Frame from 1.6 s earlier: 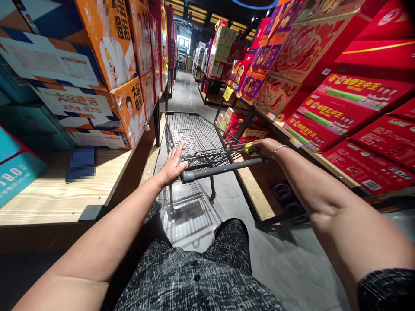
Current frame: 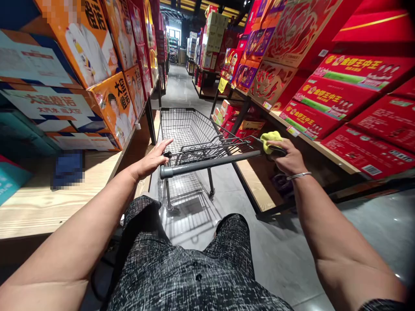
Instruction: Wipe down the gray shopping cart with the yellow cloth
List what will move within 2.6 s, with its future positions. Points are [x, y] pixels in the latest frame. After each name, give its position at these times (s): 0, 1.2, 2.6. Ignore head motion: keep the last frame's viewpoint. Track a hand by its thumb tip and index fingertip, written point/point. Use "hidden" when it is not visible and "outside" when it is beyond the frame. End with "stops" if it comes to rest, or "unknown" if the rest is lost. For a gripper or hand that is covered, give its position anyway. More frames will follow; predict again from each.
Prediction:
gray wire shopping cart: [193, 139] [189, 140] [203, 144]
yellow cloth: [272, 142] [245, 142] [195, 173]
left hand: [166, 160]/[174, 140] [146, 138]/[143, 133] [174, 152]/[178, 152]
right hand: [270, 154]/[264, 145] [243, 150]/[240, 146] [189, 187]/[182, 179]

